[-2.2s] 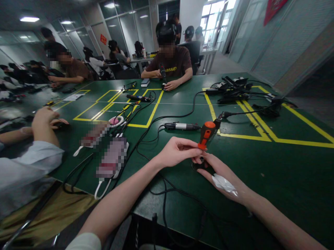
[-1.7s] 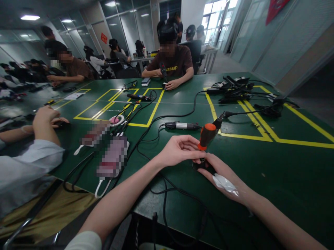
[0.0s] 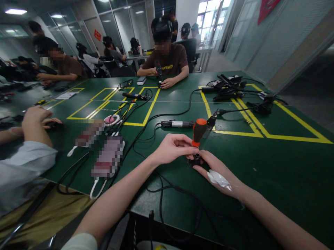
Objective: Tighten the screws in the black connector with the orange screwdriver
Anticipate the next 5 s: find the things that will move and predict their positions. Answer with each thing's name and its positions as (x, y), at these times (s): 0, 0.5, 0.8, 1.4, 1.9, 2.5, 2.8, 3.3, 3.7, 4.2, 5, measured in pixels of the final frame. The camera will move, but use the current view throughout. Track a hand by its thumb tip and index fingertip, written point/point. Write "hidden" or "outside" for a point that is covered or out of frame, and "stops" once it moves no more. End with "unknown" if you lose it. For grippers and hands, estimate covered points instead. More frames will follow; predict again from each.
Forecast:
left hand: (202, 154)/(196, 149) (202, 149)/(197, 147) (203, 151)/(196, 146) (202, 150)/(198, 147) (201, 151)/(196, 145) (202, 153)/(192, 146) (201, 150)/(197, 146) (201, 152)/(191, 144) (202, 149)/(197, 146) stops

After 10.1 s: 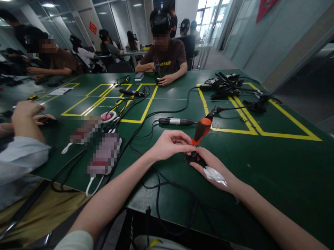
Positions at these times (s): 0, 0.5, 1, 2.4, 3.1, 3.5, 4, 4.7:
orange and black screwdriver: (199, 135) (198, 134) (198, 132) (190, 131) (200, 131) (199, 131) (195, 126) (193, 128)

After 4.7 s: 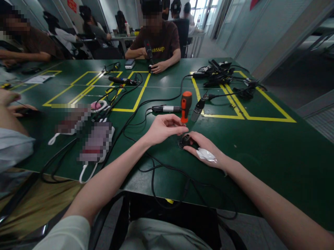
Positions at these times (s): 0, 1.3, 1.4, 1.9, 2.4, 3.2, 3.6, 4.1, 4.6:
orange and black screwdriver: (185, 112) (185, 112) (187, 111) (189, 111) (188, 113) (192, 114) (194, 115) (191, 116) (192, 113)

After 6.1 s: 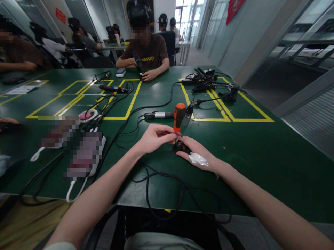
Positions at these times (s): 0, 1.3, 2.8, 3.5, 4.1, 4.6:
orange and black screwdriver: (178, 122) (176, 122) (180, 120) (179, 120) (178, 122) (168, 124)
left hand: (182, 139)/(179, 137) (181, 141)/(180, 137) (179, 135)/(182, 132) (181, 136)/(179, 120) (183, 130)/(182, 127) (186, 135)/(180, 102)

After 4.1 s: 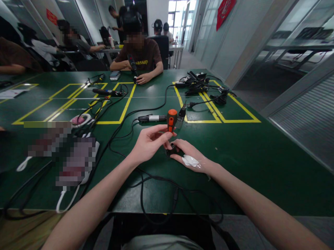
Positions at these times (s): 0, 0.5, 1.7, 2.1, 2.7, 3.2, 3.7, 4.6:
orange and black screwdriver: (171, 126) (161, 129) (167, 129) (168, 128) stops
left hand: (175, 134)/(175, 131) (178, 139)/(171, 107) (172, 116)/(184, 116) (181, 119)/(175, 126) (175, 118)/(181, 122) (176, 118)/(178, 125) (182, 119)/(178, 127) (176, 116)/(180, 123)

